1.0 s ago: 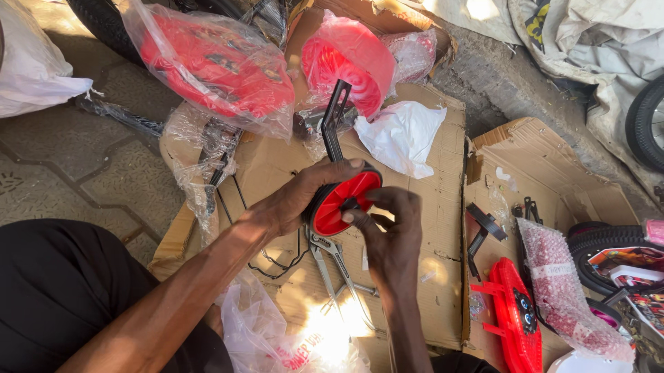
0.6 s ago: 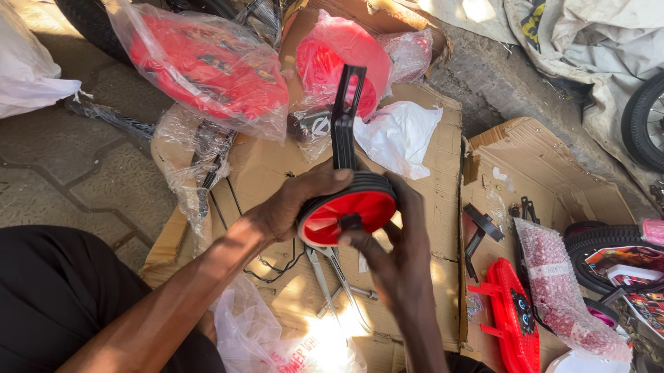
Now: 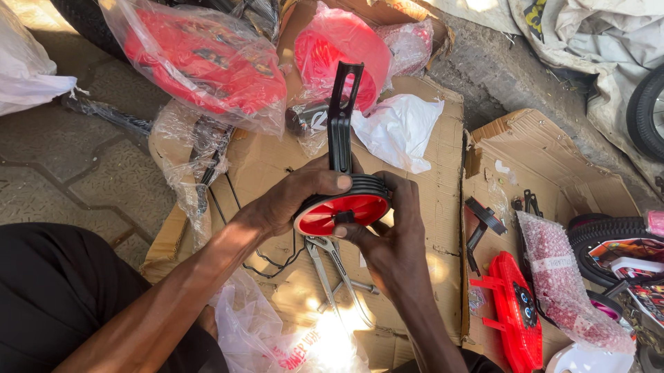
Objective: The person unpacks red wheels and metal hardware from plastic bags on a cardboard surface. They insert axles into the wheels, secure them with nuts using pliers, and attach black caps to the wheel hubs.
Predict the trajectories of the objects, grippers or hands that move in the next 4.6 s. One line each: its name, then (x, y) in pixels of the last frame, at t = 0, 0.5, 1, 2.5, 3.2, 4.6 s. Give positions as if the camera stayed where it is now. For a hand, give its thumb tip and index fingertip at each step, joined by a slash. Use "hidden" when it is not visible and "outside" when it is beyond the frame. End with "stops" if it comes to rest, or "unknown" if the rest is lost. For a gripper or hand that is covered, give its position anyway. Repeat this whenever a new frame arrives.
red training wheel with black bracket: (342, 206) (340, 193) (335, 179) (350, 191) (350, 191) (345, 188)
left hand: (342, 180)/(356, 183) (320, 149)/(354, 164) (310, 134)/(341, 146) (342, 153)/(363, 162) (343, 151)/(360, 166) (323, 141)/(356, 154)
right hand: (333, 231)/(370, 181) (345, 198)/(346, 164) (372, 193)/(379, 175) (357, 214)/(366, 191) (357, 214)/(368, 192) (352, 196)/(361, 169)

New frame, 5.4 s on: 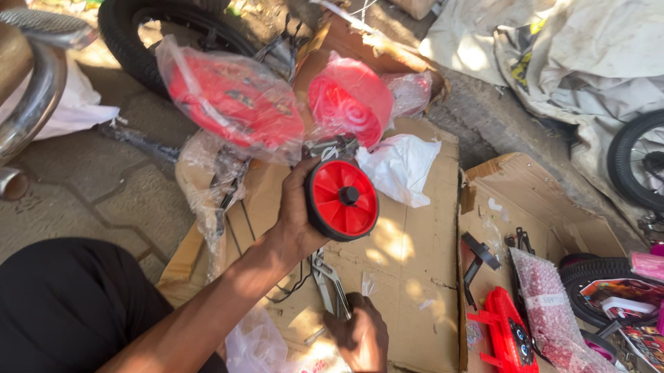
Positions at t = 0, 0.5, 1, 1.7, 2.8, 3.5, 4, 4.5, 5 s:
red training wheel with black bracket: (342, 199) (343, 208) (331, 211) (341, 214) (343, 220) (311, 317) (360, 261) (369, 263) (387, 265)
silver slip-joint pliers: (332, 290) (411, 261) (381, 257) (357, 249) (369, 269) (406, 303) stops
left hand: (315, 156)/(348, 161) (316, 165)/(351, 168) (314, 170)/(332, 181) (323, 176)/(339, 185) (333, 181)/(350, 194) (349, 293)/(345, 300) (348, 230)/(363, 231) (312, 207)/(319, 230) (305, 192)/(288, 234)
right hand: (329, 318)/(345, 307) (400, 302)/(424, 285) (374, 293)/(386, 290) (350, 294)/(368, 291) (335, 303)/(351, 300) (365, 311)/(380, 303) (347, 310)/(348, 311) (344, 311)/(344, 326) (353, 309)/(346, 319)

